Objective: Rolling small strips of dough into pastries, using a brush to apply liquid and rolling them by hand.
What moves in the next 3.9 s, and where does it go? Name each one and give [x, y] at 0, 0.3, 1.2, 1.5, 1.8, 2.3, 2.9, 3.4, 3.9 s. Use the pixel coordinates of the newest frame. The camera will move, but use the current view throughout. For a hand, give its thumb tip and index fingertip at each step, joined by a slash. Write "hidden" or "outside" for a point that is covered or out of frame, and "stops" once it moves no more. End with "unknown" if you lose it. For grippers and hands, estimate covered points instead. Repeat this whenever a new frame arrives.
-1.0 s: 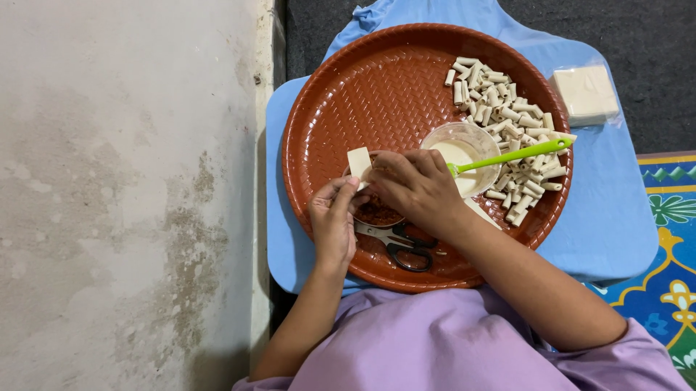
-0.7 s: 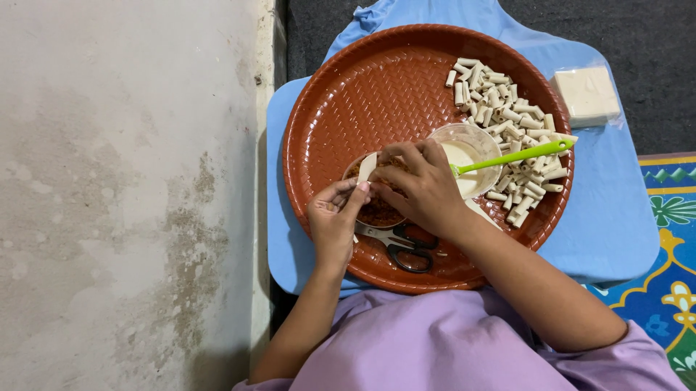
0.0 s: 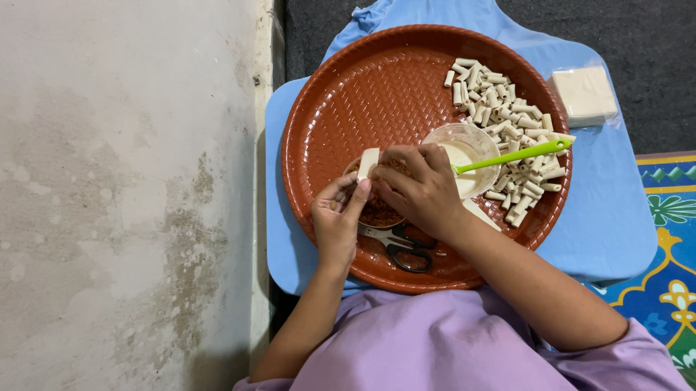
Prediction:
small white dough strip: [368, 167] [364, 168] [368, 170] [373, 183] [379, 183] [380, 182] [426, 190] [430, 193] [431, 197]
left hand: [369, 181]/[365, 176] [362, 176]/[362, 177] [365, 174]/[367, 172] [377, 179]/[377, 180] [375, 183]/[379, 179] [376, 187]/[375, 180] [416, 184]/[408, 163] [429, 187]/[423, 184] [427, 193]/[422, 188]
right hand: [374, 174]/[377, 172] [378, 177]/[379, 179] [376, 178]/[375, 176] [370, 187]/[366, 167] [372, 191]/[370, 170] [530, 142]/[575, 100] [431, 183]/[424, 171] [438, 189]/[433, 185] [437, 193]/[434, 187]

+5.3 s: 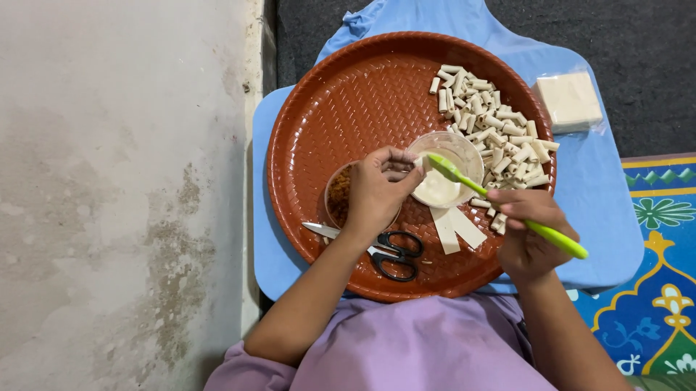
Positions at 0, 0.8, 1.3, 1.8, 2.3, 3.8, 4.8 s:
small white dough strip: [421, 163] [419, 163] [418, 168] [427, 169] [432, 173] stops
green silicone brush: [503, 203] [497, 193] [493, 166] stops
left hand: [423, 174]/[415, 165] [421, 174]/[414, 163] [419, 178]/[410, 161] [426, 175]/[419, 164] [436, 180]/[425, 168] [436, 180]/[406, 144] [433, 182]/[404, 147]
right hand: [508, 211]/[510, 210] [503, 198]/[503, 198] [492, 161]/[565, 132] [441, 175]/[439, 179] [445, 172]/[445, 170] [443, 194]/[439, 168] [526, 201]/[488, 191]

